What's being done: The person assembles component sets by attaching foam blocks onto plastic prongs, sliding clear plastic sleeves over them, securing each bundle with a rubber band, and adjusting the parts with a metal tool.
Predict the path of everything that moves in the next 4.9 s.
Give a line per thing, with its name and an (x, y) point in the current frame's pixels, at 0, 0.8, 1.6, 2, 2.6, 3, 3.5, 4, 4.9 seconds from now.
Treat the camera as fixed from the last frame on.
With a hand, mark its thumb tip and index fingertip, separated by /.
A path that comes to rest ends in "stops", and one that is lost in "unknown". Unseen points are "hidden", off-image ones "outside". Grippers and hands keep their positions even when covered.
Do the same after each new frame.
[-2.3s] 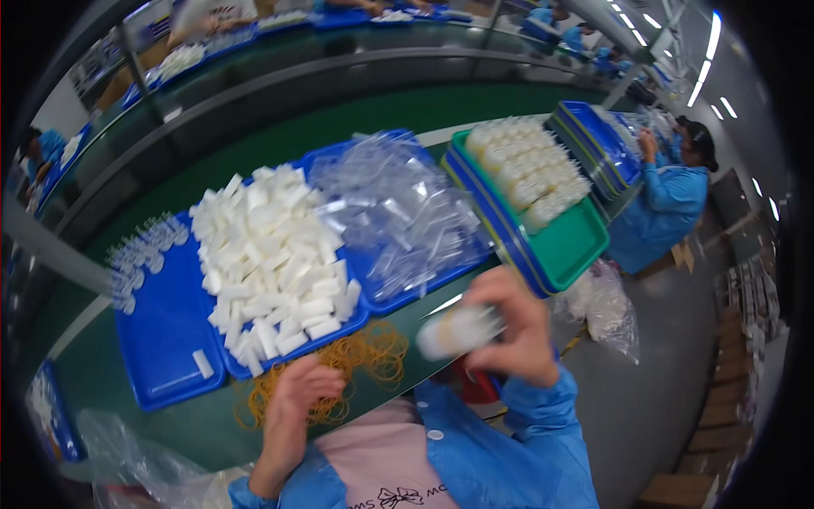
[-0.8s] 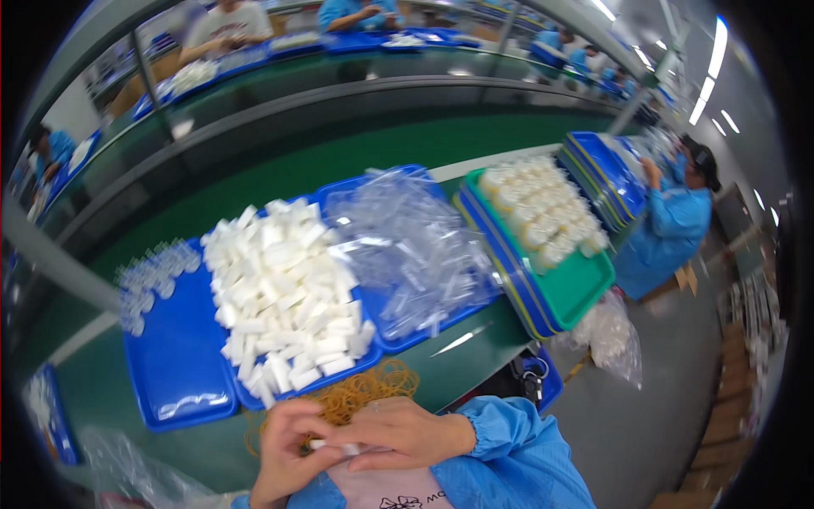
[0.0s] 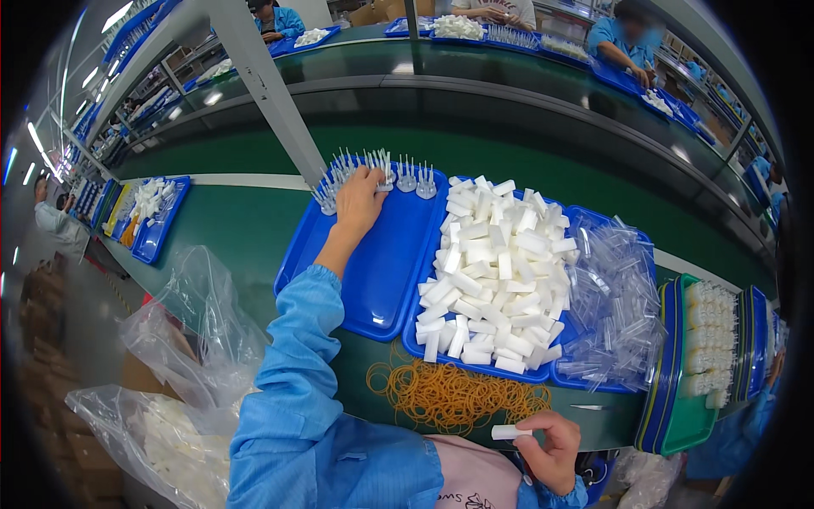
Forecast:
plastic base with prongs: (380, 176) (471, 426) (470, 437) (470, 438) (470, 426) (471, 415) (485, 422) (482, 426) (476, 410)
white foam block: (510, 433) (548, 387) (541, 392) (539, 395) (501, 417) (490, 401) (511, 412) (506, 408) (497, 400)
white foam block: hidden hidden hidden hidden hidden (541, 349) (542, 378) (503, 422) (498, 396)
left hand: (384, 193)/(380, 182) (463, 438)/(474, 421) (458, 445)/(471, 431) (457, 446)/(471, 432) (463, 435)/(474, 414) (462, 422)/(471, 404) (473, 429)/(494, 419) (473, 439)/(491, 427) (467, 413)/(482, 404)
right hand: (520, 436)/(522, 426) (554, 385)/(559, 365) (548, 388)/(550, 374) (546, 391)/(546, 378) (506, 425)/(513, 411) (534, 360)/(545, 337) (553, 381)/(554, 356) (518, 414)/(522, 406) (552, 385)/(560, 367)

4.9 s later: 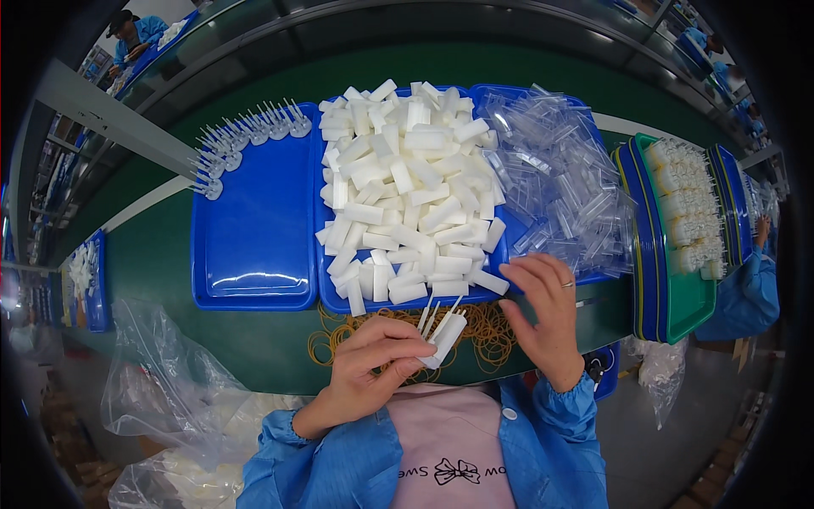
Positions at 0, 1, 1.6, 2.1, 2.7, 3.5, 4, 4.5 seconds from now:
plastic base with prongs: (426, 356) (449, 368) (448, 371) (434, 357) (426, 354) (444, 369) (442, 366) (436, 368)
white foam block: (448, 332) (471, 358) hidden hidden hidden hidden hidden hidden
white foam block: (490, 282) (495, 326) (478, 350) (458, 339) (445, 333) (467, 358) (462, 351) hidden
white foam block: (493, 234) (493, 234) (493, 234) (493, 234) (509, 261) (501, 311) (486, 318) (460, 357)
left hand: (419, 362)/(429, 348) (437, 390)/(458, 376) (436, 391)/(457, 378) (422, 364)/(426, 344) (411, 353)/(421, 340) (425, 394)/(452, 379) (424, 390)/(451, 375) (432, 390)/(453, 375)
right hand: (512, 297)/(514, 274) (515, 303)/(501, 296) (494, 333)/(494, 324) (497, 281)/(502, 248) (520, 263)/(525, 256) (514, 279)/(509, 288) (503, 307)/(488, 303) (471, 343)/(464, 341)

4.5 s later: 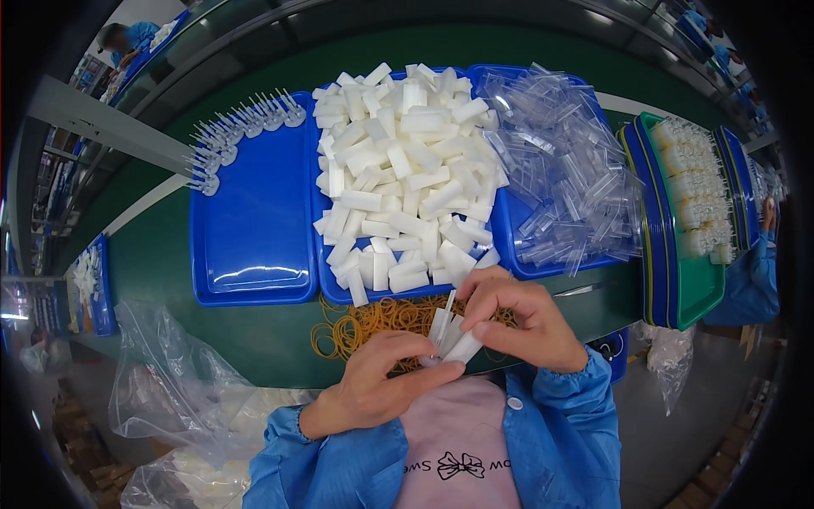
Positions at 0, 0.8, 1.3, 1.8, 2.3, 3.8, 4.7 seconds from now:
plastic base with prongs: (440, 359) (430, 350) (451, 366) (449, 367) (447, 376) (424, 357) (415, 354)
white foam block: (464, 347) (449, 333) (472, 354) (472, 355) (468, 373) hidden hidden
white foam block: (487, 260) (479, 276) (498, 284) (487, 314) (457, 348) hidden hidden
clear plastic sleeve: hidden hidden hidden hidden hidden (509, 330) (476, 337)
left hand: (437, 381)/(458, 366) (419, 355)/(430, 341) (436, 381)/(454, 369) (433, 384)/(457, 372) (437, 383)/(438, 356) (439, 379)/(426, 330) (426, 372)/(434, 339)
right hand: (476, 333)/(468, 330) (492, 287)/(484, 270) (505, 274)/(505, 248) (492, 299)/(490, 284) (475, 360)/(483, 348) (527, 348)/(548, 291) (495, 345)/(487, 314)

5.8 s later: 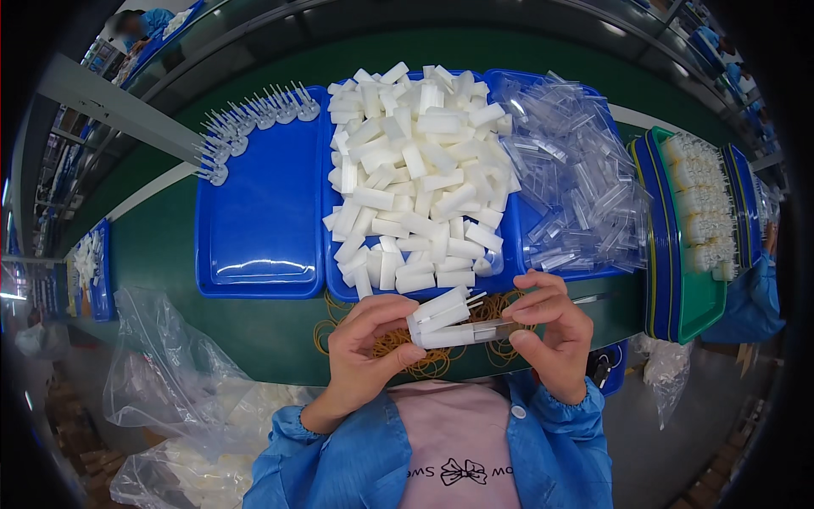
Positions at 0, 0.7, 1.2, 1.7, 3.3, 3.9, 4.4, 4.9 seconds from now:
plastic base with prongs: (420, 330) (430, 344) (391, 311) (394, 310) (432, 340) (434, 339) (436, 339) (431, 332)
clear plastic sleeve: (480, 332) (457, 346) (423, 322) (426, 320) hidden hidden hidden hidden
clear plastic sleeve: hidden hidden hidden (551, 229) (528, 301) (513, 316) (509, 312) (509, 306)
left hand: (425, 352)/(412, 303) (435, 365)/(427, 324) (395, 337)/(370, 273) (398, 336)/(377, 273) (441, 365)/(431, 317) (439, 367)/(448, 320) (437, 363)/(457, 323) (435, 355)/(447, 313)
right hand: (508, 338)/(516, 319) (481, 356)/(487, 339) (567, 274)/(556, 250) (566, 264)/(547, 232) (525, 309)/(554, 237) (507, 328)/(533, 256) (503, 330)/(522, 261) (518, 318)/(522, 281)

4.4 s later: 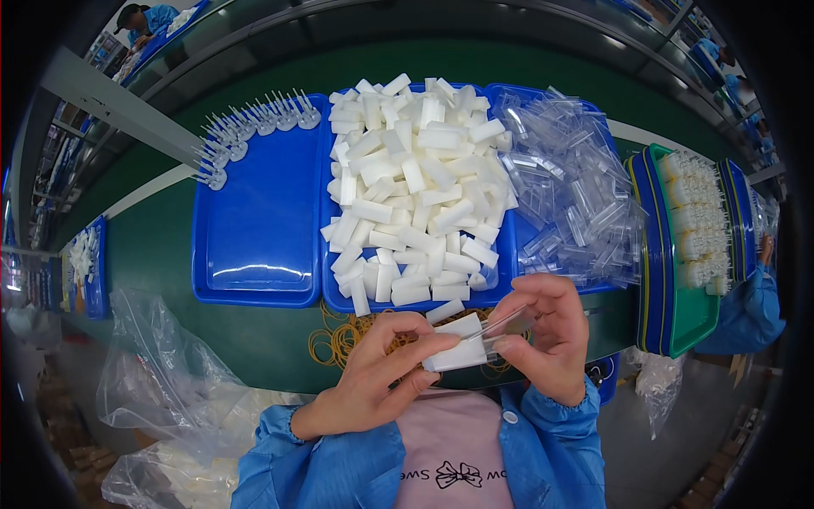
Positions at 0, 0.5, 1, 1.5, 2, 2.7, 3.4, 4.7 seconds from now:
plastic base with prongs: (430, 352) (425, 346) (431, 349) (426, 345) (425, 340) (432, 345) (406, 328) (436, 354)
clear plastic sleeve: (502, 328) (503, 322) (505, 324) (496, 331) (488, 332) (462, 341) (441, 339) hidden
clear plastic sleeve: hidden hidden hidden hidden hidden hidden (555, 272) (515, 335)
left hand: (430, 376)/(451, 337) (429, 368)/(442, 328) (436, 372)/(448, 329) (426, 368)/(440, 330) (429, 360)/(427, 312) (430, 364)/(426, 322) (411, 354)/(400, 307) (438, 380)/(457, 336)
right hand: (496, 346)/(517, 278) (512, 334)/(516, 297) (521, 330)/(524, 302) (511, 327)/(516, 311) (505, 327)/(508, 311) (478, 363)/(493, 349) (545, 289)/(555, 270) (514, 349)/(530, 317)

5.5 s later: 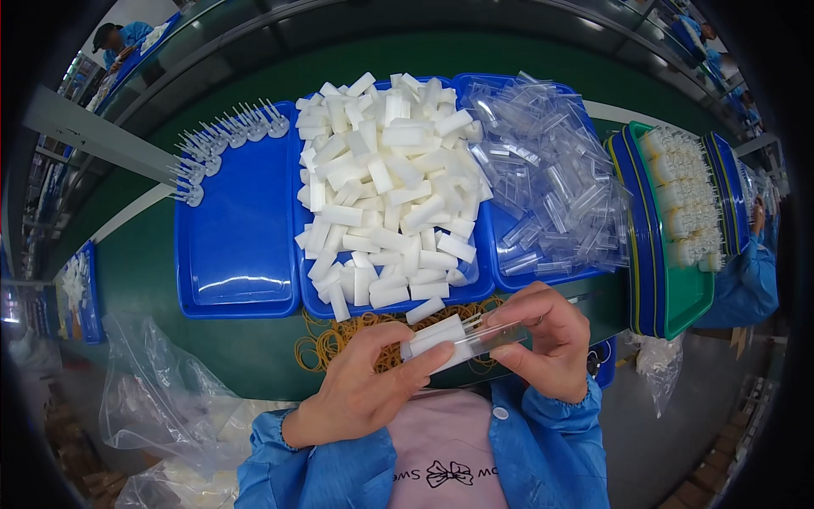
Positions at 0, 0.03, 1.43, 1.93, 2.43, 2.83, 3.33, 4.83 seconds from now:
plastic base with prongs: (412, 352) (412, 353) (392, 351) (397, 366) (402, 359) (348, 330) (365, 338) (413, 362)
clear plastic sleeve: (490, 337) (490, 337) (471, 351) (438, 371) (438, 363) (390, 338) (408, 346) hidden
clear plastic sleeve: hidden hidden hidden hidden hidden hidden (523, 270) (490, 331)
left hand: (416, 379)/(443, 350) (416, 379)/(442, 350) (397, 378)/(385, 329) (408, 401)/(393, 347) (411, 390)/(399, 337) (352, 352)/(337, 288) (367, 359)/(355, 297) (417, 383)/(431, 344)
right hand: (493, 354)/(499, 317) (492, 354)/(499, 317) (490, 359)/(505, 344) (464, 381)/(479, 367) (461, 373)/(474, 356) (524, 283)/(514, 260) (535, 288)/(519, 260) (504, 345)/(520, 298)

